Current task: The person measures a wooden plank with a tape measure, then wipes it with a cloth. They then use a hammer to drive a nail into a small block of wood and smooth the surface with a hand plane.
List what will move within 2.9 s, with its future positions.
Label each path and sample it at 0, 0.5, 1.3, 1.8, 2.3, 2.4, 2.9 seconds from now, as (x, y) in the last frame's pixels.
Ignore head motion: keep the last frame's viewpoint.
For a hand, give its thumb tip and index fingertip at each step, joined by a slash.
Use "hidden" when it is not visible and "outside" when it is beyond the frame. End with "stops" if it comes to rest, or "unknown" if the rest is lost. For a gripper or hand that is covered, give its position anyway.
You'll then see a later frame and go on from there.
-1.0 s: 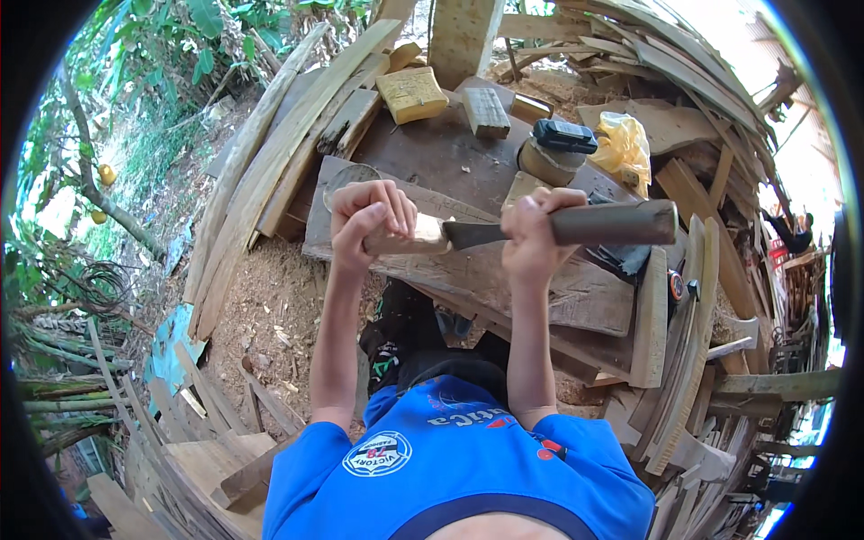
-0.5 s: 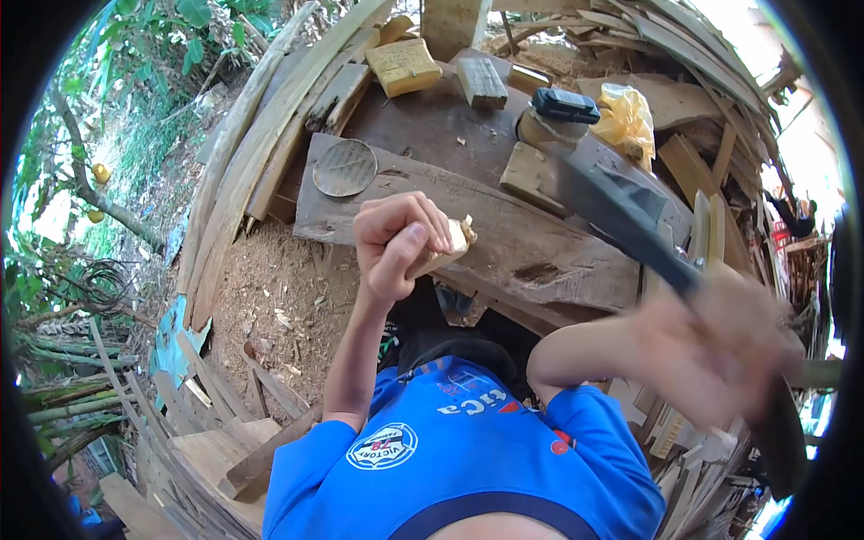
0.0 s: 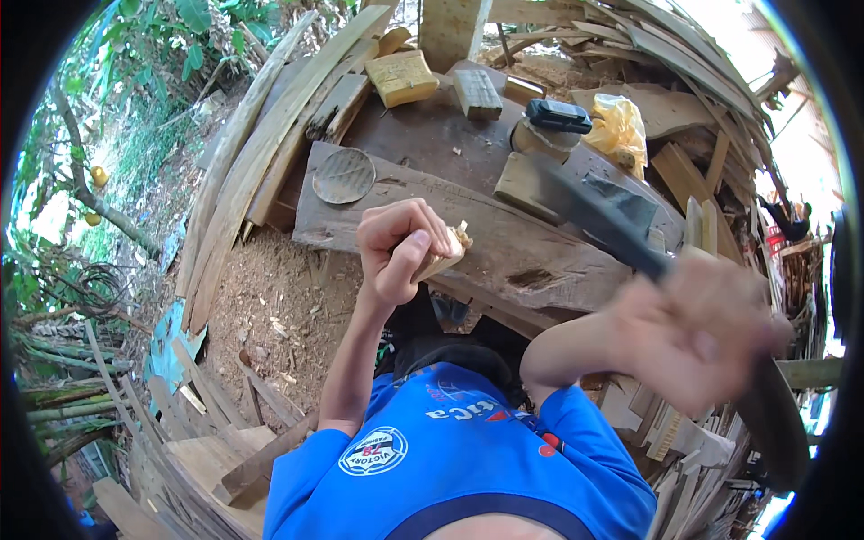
small pale wood block: (432, 254) (420, 230) (421, 224) (449, 210) (444, 206) (450, 205) (453, 221)
large wooden-handled chisel: (682, 283) (574, 219) (555, 198) (637, 233) (562, 179) (566, 179) (536, 170)
left hand: (426, 236)/(435, 249) (402, 205)/(406, 221) (431, 195)/(428, 216) (456, 187)/(452, 175) (444, 165)/(451, 163) (449, 164)/(459, 154) (455, 169)/(463, 164)
right hand: (728, 324)/(719, 330) (509, 194)/(537, 195) (509, 176)/(537, 180) (688, 203)/(698, 213) (555, 148)/(557, 163) (535, 136)/(542, 149) (494, 145)/(512, 154)

